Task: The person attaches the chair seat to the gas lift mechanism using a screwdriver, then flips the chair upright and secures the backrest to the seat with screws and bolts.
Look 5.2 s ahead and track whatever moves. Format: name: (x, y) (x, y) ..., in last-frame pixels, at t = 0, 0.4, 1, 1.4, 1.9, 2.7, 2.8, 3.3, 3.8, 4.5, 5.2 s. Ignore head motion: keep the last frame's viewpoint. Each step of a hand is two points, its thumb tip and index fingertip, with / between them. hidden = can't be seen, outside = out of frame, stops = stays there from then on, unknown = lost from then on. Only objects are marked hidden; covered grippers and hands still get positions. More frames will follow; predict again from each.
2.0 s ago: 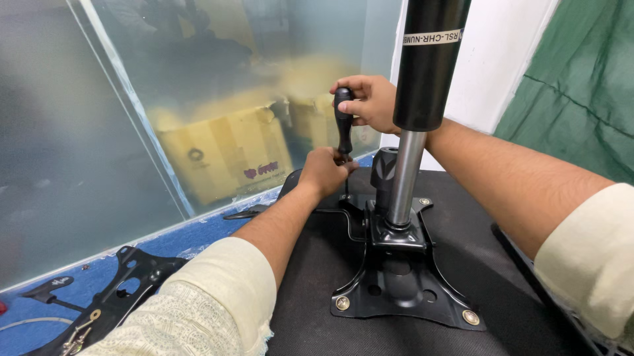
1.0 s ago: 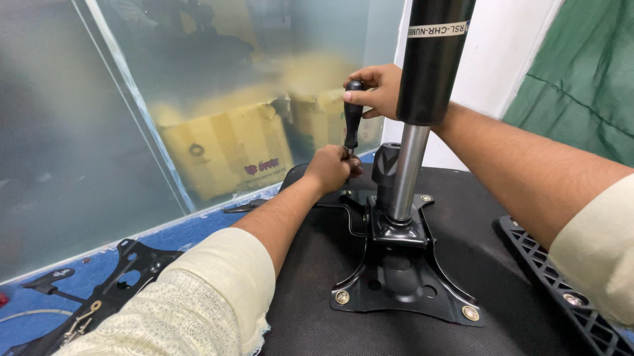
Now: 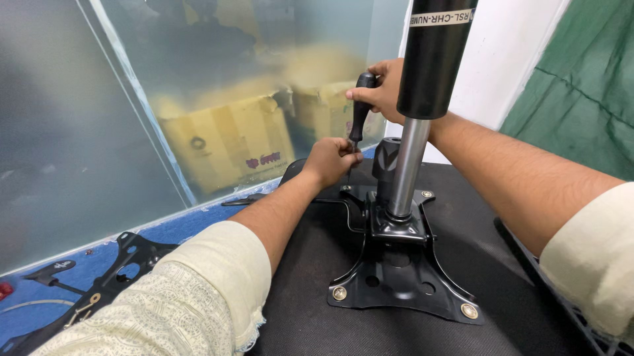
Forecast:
right hand: (351, 95)/(370, 79) (352, 91)/(347, 73) (354, 92)/(345, 79) (353, 88)/(349, 79) (352, 91)/(353, 74) (351, 95)/(366, 89) (352, 95)/(357, 83) (356, 92)/(350, 78) (344, 96)/(342, 80) (348, 98)/(355, 76) (345, 95)/(349, 77)

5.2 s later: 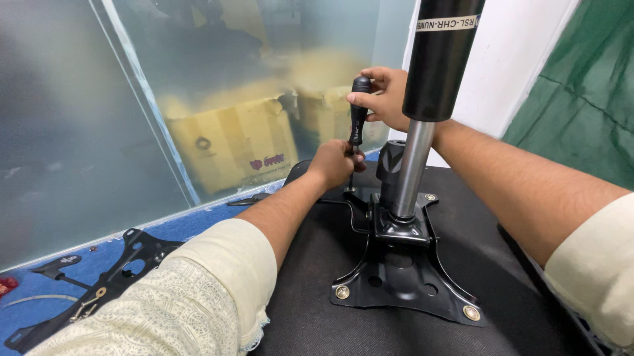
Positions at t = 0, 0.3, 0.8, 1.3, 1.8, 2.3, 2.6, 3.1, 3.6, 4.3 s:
left hand: (359, 158)/(362, 161) (360, 157)/(364, 160) (359, 157)/(362, 158) (359, 155)/(363, 157) (366, 153)/(354, 142) (361, 153)/(358, 149) stops
right hand: (353, 97)/(357, 80) (357, 97)/(348, 78) (352, 98)/(353, 77) (351, 95)/(345, 79) (353, 99)/(351, 80) (355, 97)/(347, 73) (353, 99)/(348, 79) (345, 106)/(350, 82) (350, 97)/(353, 78) (345, 96)/(344, 83)

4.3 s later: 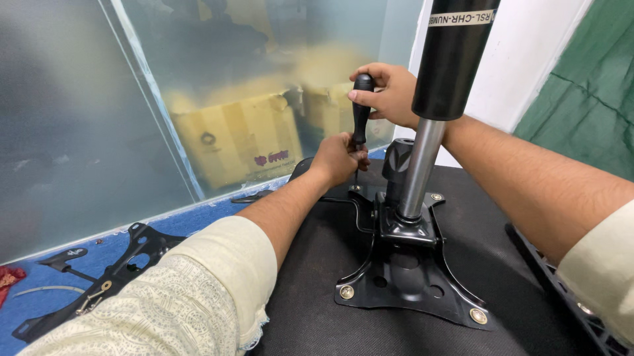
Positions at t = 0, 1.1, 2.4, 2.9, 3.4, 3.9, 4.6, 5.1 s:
black-handled screwdriver: (360, 130) (357, 133) (487, 92) (489, 193) (365, 192) (350, 191) (327, 197) (332, 192)
left hand: (366, 152)/(365, 150) (361, 158)/(362, 156) (383, 160)/(382, 143) (341, 277)/(348, 260) (345, 260)/(352, 248) (347, 259)/(350, 251) (355, 234)/(354, 226) (356, 227)/(355, 222)
right hand: (353, 95)/(352, 82) (355, 101)/(345, 81) (557, 56)/(554, 54) (570, 99)/(531, 110) (394, 92)/(366, 90) (349, 111)/(338, 106) (269, 135)/(293, 139) (272, 129)/(301, 130)

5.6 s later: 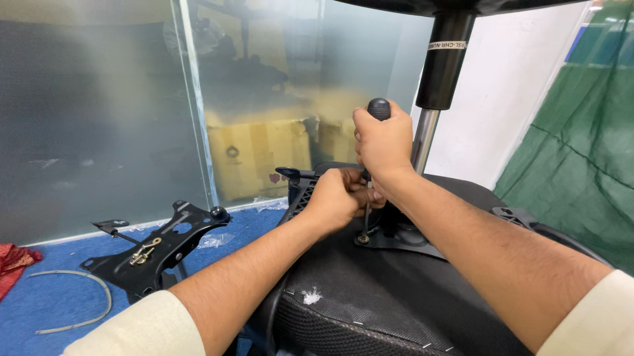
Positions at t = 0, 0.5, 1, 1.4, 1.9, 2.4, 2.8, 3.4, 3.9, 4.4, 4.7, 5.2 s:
black-handled screwdriver: (369, 170) (365, 169) (374, 169) (442, 174) (506, 186) (504, 184) (507, 180) (506, 181) (500, 184) (499, 182) (500, 188) (470, 156)
left hand: (382, 192)/(377, 192) (374, 193)/(372, 192) (386, 193)/(383, 196) (432, 217)/(430, 211) (489, 230)/(485, 228) (487, 224)/(486, 226) (485, 219)/(488, 223) (485, 220)/(488, 223) (487, 225)/(487, 215) (492, 214)/(486, 217) (496, 216)/(493, 219) (460, 193)/(451, 166)
right hand: (355, 114)/(365, 119) (338, 100)/(351, 117) (364, 98)/(372, 111) (465, 73)/(460, 103) (508, 94)/(516, 116) (504, 96)/(512, 116) (505, 96)/(512, 114) (508, 95)/(510, 118) (499, 103)/(501, 123) (501, 99)/(498, 123) (504, 111)/(500, 130) (464, 99)/(456, 104)

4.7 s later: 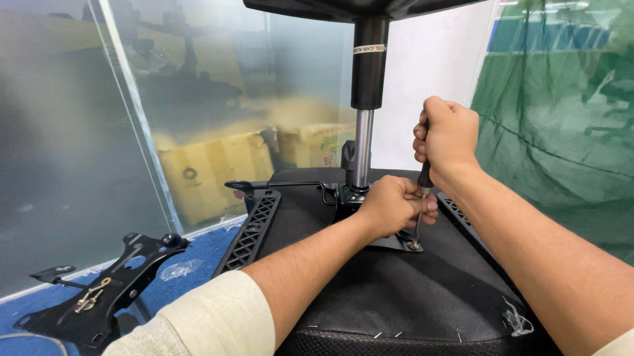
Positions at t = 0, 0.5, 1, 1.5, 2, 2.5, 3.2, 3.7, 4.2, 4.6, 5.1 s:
black-handled screwdriver: (426, 176) (386, 151) (193, 152) (2, 270) outside (34, 331) (37, 339) (39, 347) hidden hidden hidden
black office chair with armrests: (367, 244) (367, 244) (367, 244) (367, 244) (367, 244) (367, 244) (367, 244) (347, 236) (372, 218) (366, 173) (358, 176)
left hand: (435, 200)/(434, 203) (396, 185)/(387, 160) (244, 171)/(237, 139) (34, 257)/(22, 251) outside (67, 342)/(46, 327) (127, 317)/(142, 252) (218, 291)/(227, 240) (228, 209)/(237, 185) (234, 184)/(246, 194) (244, 149)/(252, 176)
right hand: (425, 104)/(424, 121) (381, 98)/(378, 103) (232, 155)/(230, 117) (198, 241)/(198, 231) (177, 267)/(177, 257) (192, 256)/(191, 247) (442, 192)/(431, 192) (501, 216)/(491, 215) (503, 218)/(491, 224) (536, 165)/(500, 194) (475, 138)/(474, 169)

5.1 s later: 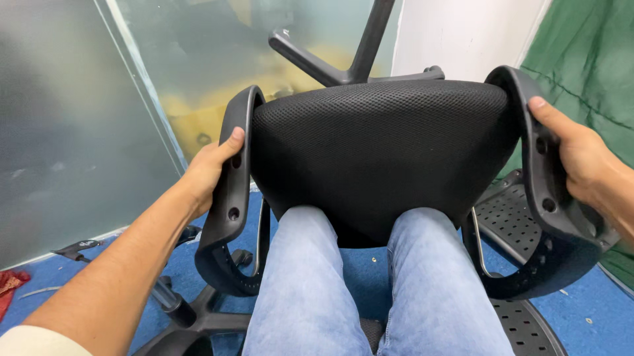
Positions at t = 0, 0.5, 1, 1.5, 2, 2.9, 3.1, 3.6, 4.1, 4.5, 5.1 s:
black office chair with armrests: (378, 158) (384, 190) (372, 216) (366, 205) (374, 202) (375, 215) (377, 215) (374, 180) (374, 167) (375, 166) (384, 166)
left hand: (236, 123)/(250, 154) (275, 120)/(275, 157) (283, 144)/(280, 176) (279, 132)/(272, 164) (246, 147)/(271, 167) (239, 255)/(239, 253) (243, 244)/(243, 243) (264, 160)/(251, 151) (257, 188)/(249, 196) (267, 190)/(258, 199) (278, 167)/(265, 170)
right hand: (539, 104)/(530, 144) (498, 132)/(492, 163) (465, 156)/(464, 186) (454, 139)/(457, 168) (455, 128)/(462, 160) (562, 260)/(533, 261) (523, 272)/(532, 283) (497, 176)/(500, 187) (491, 198)/(521, 183) (506, 195)/(523, 194) (500, 138)/(516, 137)

